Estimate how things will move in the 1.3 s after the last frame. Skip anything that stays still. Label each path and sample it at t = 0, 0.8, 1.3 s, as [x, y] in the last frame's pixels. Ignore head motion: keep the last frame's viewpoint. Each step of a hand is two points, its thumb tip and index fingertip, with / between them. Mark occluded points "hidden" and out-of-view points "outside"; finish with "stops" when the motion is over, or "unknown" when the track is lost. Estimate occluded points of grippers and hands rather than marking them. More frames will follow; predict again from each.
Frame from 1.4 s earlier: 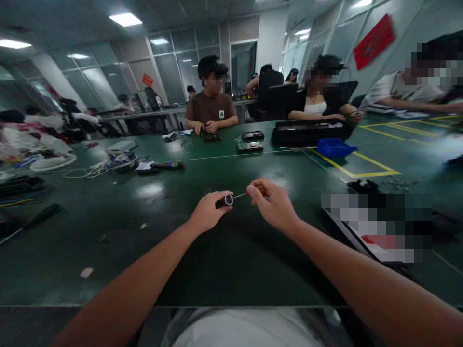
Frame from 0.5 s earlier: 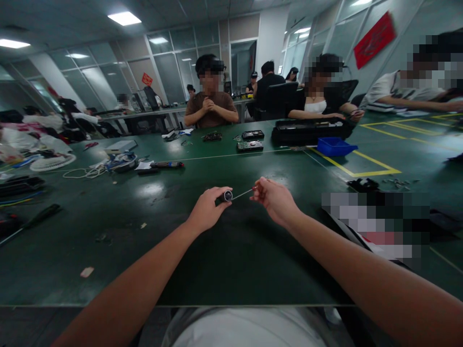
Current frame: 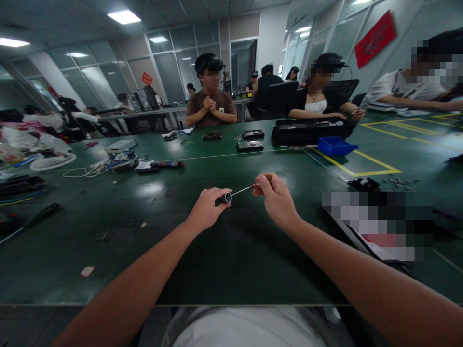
left hand: [228, 204]/[232, 192] [224, 198]/[226, 186] [239, 214]/[240, 204]

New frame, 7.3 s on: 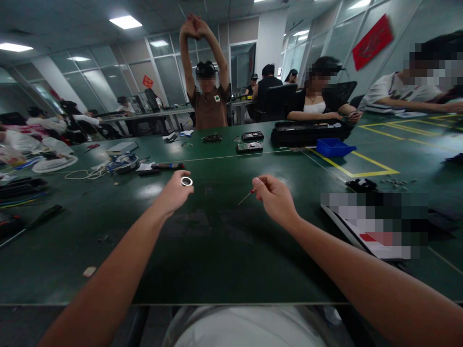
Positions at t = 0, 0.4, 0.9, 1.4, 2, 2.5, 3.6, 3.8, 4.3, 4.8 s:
black cylinder with silver rim: [186, 182] [227, 198] [225, 198] [225, 199] [226, 198] [226, 198] [227, 202] stops
left hand: [200, 190]/[198, 176] [233, 205]/[237, 194] [232, 204]/[234, 193] [232, 204]/[233, 193] [232, 205]/[234, 194] [233, 205]/[233, 193] [233, 208]/[234, 196] stops

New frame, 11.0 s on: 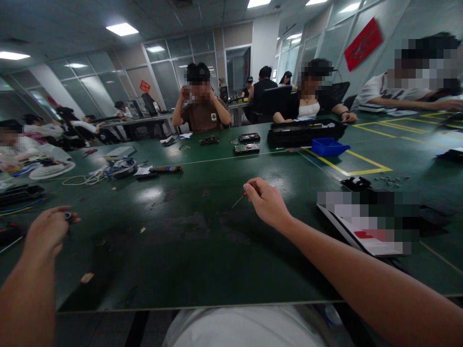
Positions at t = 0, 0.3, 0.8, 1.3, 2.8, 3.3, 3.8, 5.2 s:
black cylinder with silver rim: hidden [143, 190] [226, 203] [222, 202] [223, 202] stops
right hand: [245, 185]/[245, 191] [246, 185]/[245, 189] [249, 182]/[250, 192] [248, 185]/[246, 188] [249, 185]/[247, 185] [254, 178]/[251, 183] [249, 182]/[248, 186] [257, 178]/[253, 185]

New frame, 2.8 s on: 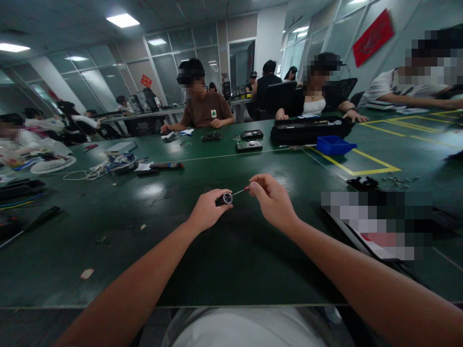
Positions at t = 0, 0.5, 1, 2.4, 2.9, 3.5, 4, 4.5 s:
left hand: [231, 206]/[233, 193] [232, 206]/[234, 192] [232, 205]/[233, 192] [231, 204]/[235, 190] [230, 204]/[233, 190] [231, 207]/[234, 192] [231, 208]/[235, 194] [226, 197]/[226, 187]
right hand: [252, 183]/[250, 183] [258, 175]/[254, 181] [252, 180]/[250, 184] [260, 176]/[256, 183] [252, 179]/[250, 183] [259, 177]/[256, 181] stops

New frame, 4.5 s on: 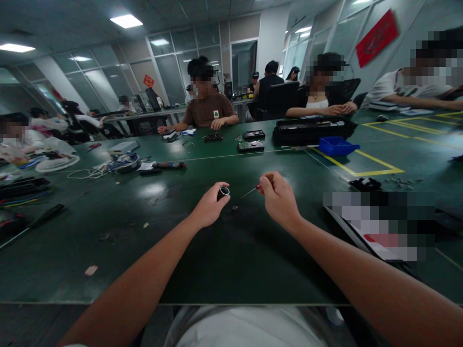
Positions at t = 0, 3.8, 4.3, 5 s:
black cylinder with silver rim: hidden [84, 200] [200, 182] [229, 198]
left hand: [228, 197]/[229, 186] [95, 194]/[93, 185] [202, 184]/[207, 174] [230, 206]/[234, 188]

